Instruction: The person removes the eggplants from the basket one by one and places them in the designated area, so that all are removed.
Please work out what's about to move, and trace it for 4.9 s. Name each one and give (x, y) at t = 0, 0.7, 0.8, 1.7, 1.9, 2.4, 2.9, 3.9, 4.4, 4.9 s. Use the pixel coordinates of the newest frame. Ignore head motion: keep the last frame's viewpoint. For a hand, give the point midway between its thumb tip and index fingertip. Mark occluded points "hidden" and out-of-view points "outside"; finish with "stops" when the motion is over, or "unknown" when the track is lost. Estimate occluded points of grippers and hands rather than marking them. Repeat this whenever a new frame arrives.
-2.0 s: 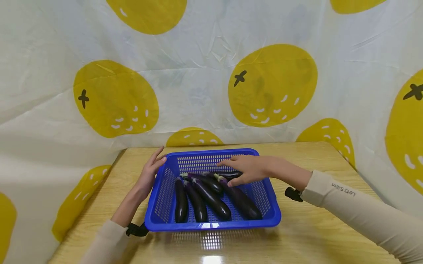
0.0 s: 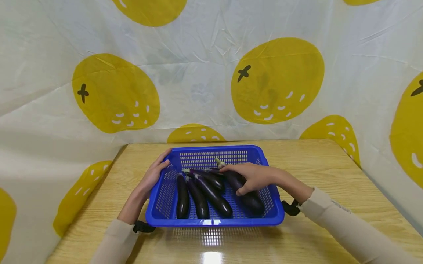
large purple eggplant: (243, 190) (245, 179) (247, 176) (271, 152) (275, 149) (282, 144) (285, 142) (285, 146) (282, 150) (283, 156)
right hand: (232, 183) (238, 174) (240, 171) (269, 144) (273, 141) (282, 135) (286, 135) (288, 143) (284, 150) (282, 155)

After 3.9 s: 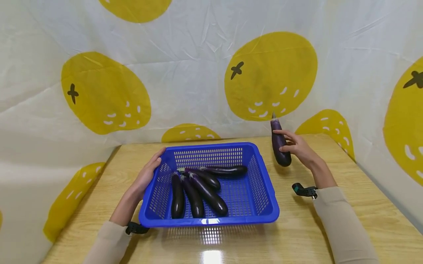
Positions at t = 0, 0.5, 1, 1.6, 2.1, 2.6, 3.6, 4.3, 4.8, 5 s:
large purple eggplant: (280, 142) (277, 147) (277, 153) (278, 154) (277, 155) (276, 155) stops
right hand: (282, 140) (279, 146) (277, 152) stops

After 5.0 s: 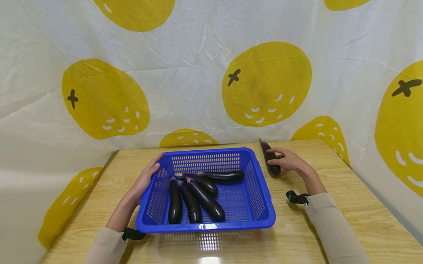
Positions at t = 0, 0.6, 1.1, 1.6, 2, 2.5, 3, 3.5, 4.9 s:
right hand: (272, 157) (273, 157) (275, 153) (273, 140) (252, 134) (218, 148) (216, 166) (214, 175) (226, 182)

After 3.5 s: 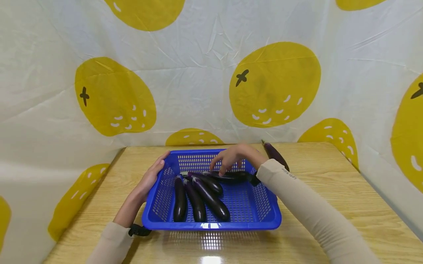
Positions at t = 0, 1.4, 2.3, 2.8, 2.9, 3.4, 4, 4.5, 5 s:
slender dark eggplant: (229, 177) (230, 182) (227, 169) (225, 159) (225, 157) (234, 144) (259, 136) (274, 136) (279, 139)
right hand: (219, 175) (231, 182) (226, 170) (227, 161) (228, 158) (239, 146) (263, 139) (280, 140) (282, 143)

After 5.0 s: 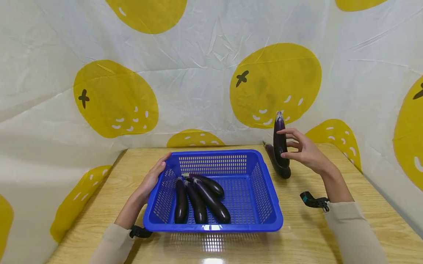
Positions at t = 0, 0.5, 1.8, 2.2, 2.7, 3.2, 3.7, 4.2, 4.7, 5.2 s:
slender dark eggplant: (280, 141) (284, 142) (293, 144) (293, 146) (295, 149) (293, 153) (291, 157) stops
right hand: (284, 144) (288, 146) (298, 149) (298, 151) (299, 151) (299, 153) (298, 155) (296, 158) stops

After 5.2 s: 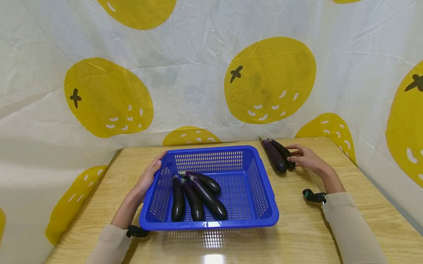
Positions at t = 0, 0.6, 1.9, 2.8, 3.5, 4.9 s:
right hand: (291, 153) (291, 154) (293, 152) (294, 142) (270, 134) (201, 172)

